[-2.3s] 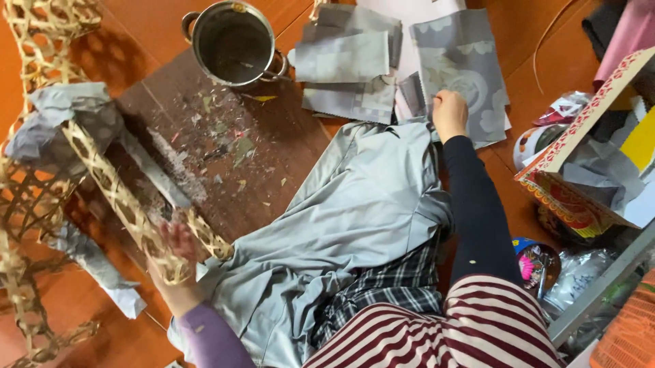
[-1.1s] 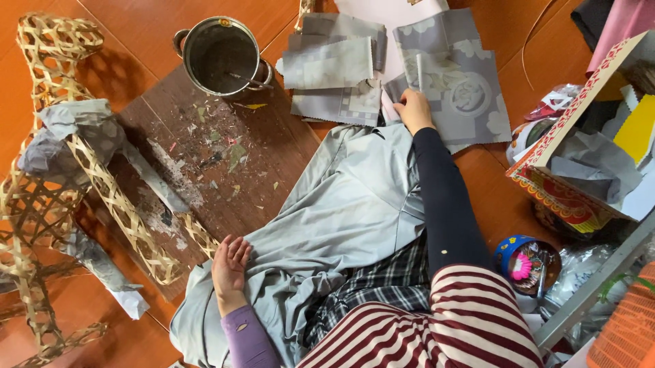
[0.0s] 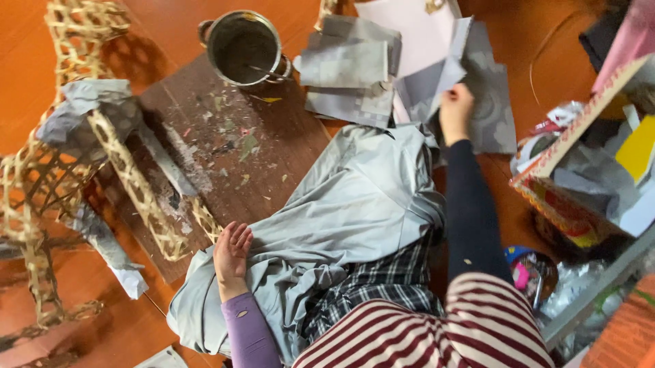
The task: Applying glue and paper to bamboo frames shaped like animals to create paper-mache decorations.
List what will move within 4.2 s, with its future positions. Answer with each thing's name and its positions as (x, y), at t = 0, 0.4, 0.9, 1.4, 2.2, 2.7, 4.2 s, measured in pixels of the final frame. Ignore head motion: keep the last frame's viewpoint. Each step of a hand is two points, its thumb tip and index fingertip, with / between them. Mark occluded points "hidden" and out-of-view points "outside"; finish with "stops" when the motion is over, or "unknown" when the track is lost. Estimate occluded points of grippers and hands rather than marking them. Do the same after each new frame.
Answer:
grey patterned paper sheet: (452, 63) (338, 81) (242, 165) stops
thin glue brush: (266, 72) (266, 72) (266, 72) (249, 82) (262, 148) (258, 215) (265, 144)
left hand: (224, 231)/(232, 223) (254, 197)/(253, 180) (252, 202)/(247, 195) (242, 204)/(232, 201) (248, 203)/(245, 196) (235, 200)/(240, 195) (239, 206)/(241, 200)
right hand: (445, 90)/(445, 93) (334, 91)/(332, 75) (230, 197)/(223, 188) (274, 105)/(262, 91) (290, 166)/(272, 156) (291, 232)/(270, 222) (274, 158)/(261, 144)

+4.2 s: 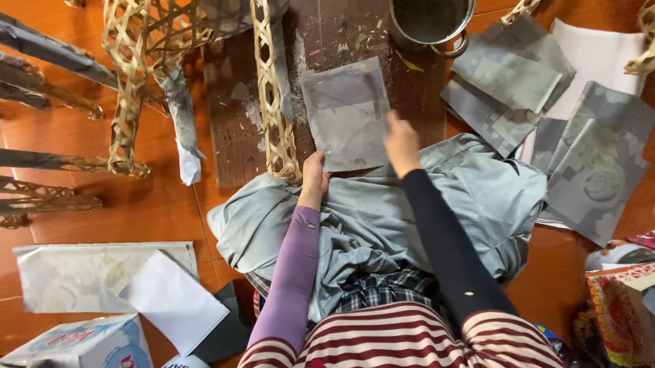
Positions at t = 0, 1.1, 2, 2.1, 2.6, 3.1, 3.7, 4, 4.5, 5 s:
woven bamboo animal frame: (194, 26) (194, 26) (194, 26) (194, 26) (194, 26) (194, 26) outside outside outside (276, 3)
grey patterned paper sheet: (348, 114) (348, 122) (362, 165) (360, 142) (335, 67) (329, 68) (329, 105) (336, 104) (352, 81) (348, 57)
thin glue brush: (386, 110) (454, 33) stops
left hand: (324, 150)/(329, 147) (328, 140)/(332, 139) (324, 144)/(344, 122) (299, 123)/(332, 125) (277, 69)/(287, 68) (284, 81)/(292, 85) (342, 26)/(327, 4) (352, 43)/outside (356, 34)/outside (340, 110)/(364, 122)
right hand: (392, 129)/(389, 109) (351, 170)/(339, 144) (317, 100)/(326, 100) (322, 70)/(339, 71) outside outside (333, 17)/outside (375, 73)/(361, 80) (376, 84)/(347, 77) (325, 89)/(335, 62)

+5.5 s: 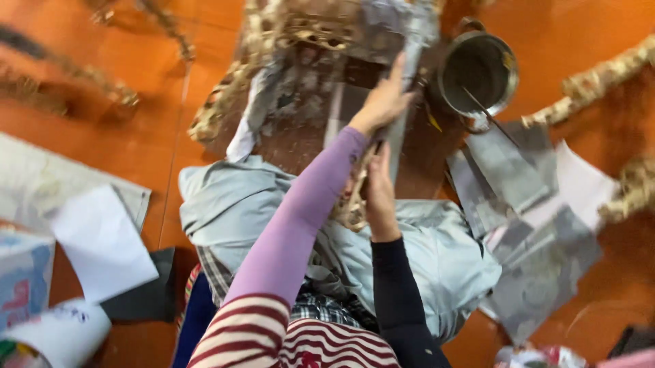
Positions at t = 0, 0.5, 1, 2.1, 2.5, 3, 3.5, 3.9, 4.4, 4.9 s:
woven bamboo animal frame: (333, 22) (344, 30) (376, 27) (391, 12) (358, 25) stops
grey patterned paper sheet: (403, 92) (461, 54) stops
grey patterned paper sheet: (348, 114) (348, 114) (348, 114) (386, 141) (385, 139) (378, 140) (381, 139) (382, 141) (384, 138) (385, 128)
thin glue brush: (489, 117) (489, 117) hidden hidden hidden hidden hidden hidden hidden (368, 114)
left hand: (405, 97)/(393, 56) (178, 113)/(223, 106) (319, 135)/(328, 125) (347, 174)/(342, 166) (350, 170)/(344, 168) (352, 171)/(347, 172) (354, 164)/(356, 169) (354, 174)/(356, 166) stops
right hand: (375, 160)/(384, 142) (356, 204)/(377, 170) (530, 135)/(517, 125) (475, 143)/(469, 134) (493, 171)/(490, 146) (382, 162)/(382, 139) (383, 243)/(380, 226) (405, 240)/(403, 226) (397, 226)/(394, 208) (375, 147)/(376, 135)

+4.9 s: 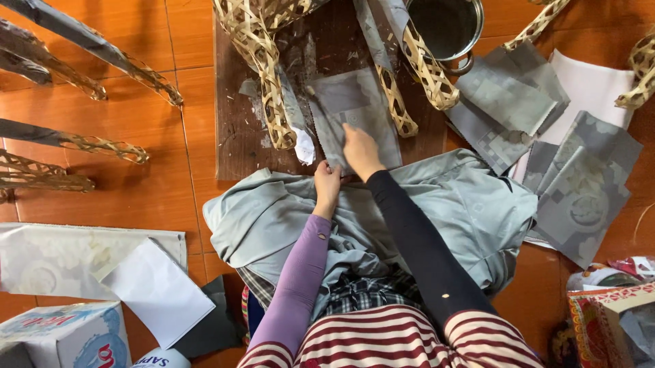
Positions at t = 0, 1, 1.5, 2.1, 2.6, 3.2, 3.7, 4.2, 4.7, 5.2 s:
grey patterned paper sheet: (352, 114) (366, 114) (364, 100) (346, 96) stops
thin glue brush: (330, 107) (442, 35) stops
white paper sheet: (158, 293) (158, 293) (158, 293) (158, 293) (162, 298) (170, 297) (162, 293) (166, 286) (144, 299) (266, 287)
left hand: (340, 165)/(337, 161) (351, 160)/(330, 159) (344, 153)/(323, 154) (166, 290)/(139, 307) (180, 295)/(152, 324) (188, 301)/(154, 332) (175, 299)/(156, 315) (158, 318)/(140, 330) (129, 321)/(131, 329) (287, 262)/(287, 257)
right hand: (349, 136)/(346, 124) (438, 113)/(438, 105) (353, 164)/(352, 160) (350, 167)/(354, 167) (340, 179)/(345, 178) (345, 186)/(351, 187) (335, 189)/(340, 189) (339, 186)/(345, 187) (333, 183)/(337, 185) (287, 262)/(262, 232)

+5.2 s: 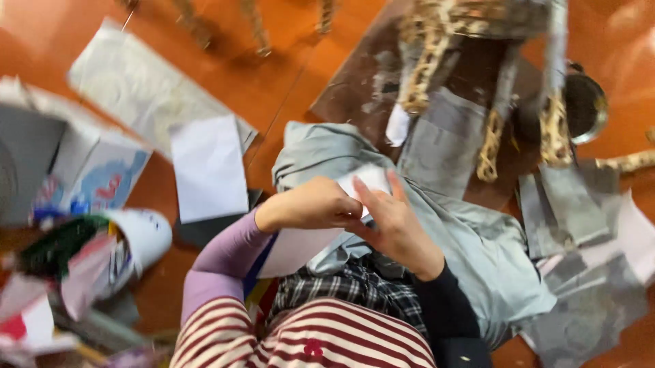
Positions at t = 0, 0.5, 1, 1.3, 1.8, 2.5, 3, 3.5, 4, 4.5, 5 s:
woven bamboo animal frame: (481, 18) (481, 18) (481, 18) (477, 24) (461, 36) (460, 37) (458, 44) (445, 53) (449, 52) (456, 47) (432, 64)
white paper sheet: (317, 230) (420, 173) (432, 111) (430, 109) (419, 112) (404, 103) (413, 108) (422, 113) (419, 114) (425, 102) (424, 102)
left hand: (354, 223)/(354, 219) (395, 104)/(402, 102) (394, 49)/(401, 59) (450, 45)/(420, 7) (428, 52)/(407, 10) (434, 31)/(419, 4) (421, 86)/(417, 71) (430, 106)/(424, 89) (418, 110)/(422, 115) (404, 111)/(424, 121) (418, 118)/(426, 113)
right hand: (352, 223)/(355, 184) (474, 183)/(467, 181) (471, 130)/(502, 126) (451, 121)/(488, 118) (410, 55)/(439, 40) (416, 64)/(444, 60) (430, 76)/(439, 75) (462, 97)/(442, 97) (416, 136)/(424, 136) (417, 135)/(426, 112) (415, 152)/(421, 133)

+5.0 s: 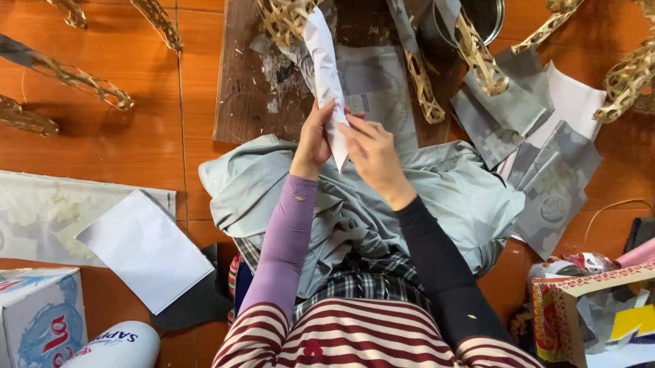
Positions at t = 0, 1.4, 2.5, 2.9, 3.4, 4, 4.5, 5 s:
woven bamboo animal frame: (312, 10) (317, 31) outside outside outside outside outside outside
grey patterned paper sheet: (379, 92) (379, 92) (416, 145) (347, 119) (310, 72) (307, 73) (303, 74) (295, 74)
white paper sheet: (327, 87) (334, 81) (331, 73) outside (351, 132) (348, 138) (345, 137) (342, 135)
left hand: (332, 102)/(336, 90) (341, 107)/(337, 92) (339, 98)/(335, 89) (337, 108)/(336, 90) (338, 120)/(345, 105) (331, 122)/(336, 109) (267, 80)/(241, 62) (328, 45)/(286, 40)
right hand: (348, 144)/(343, 124) (348, 107)/(353, 109) (392, 180)/(385, 182) (322, 32)/(315, 34) outside (310, 2)/outside (314, 12)/(320, 16) (314, 20)/(292, 36)

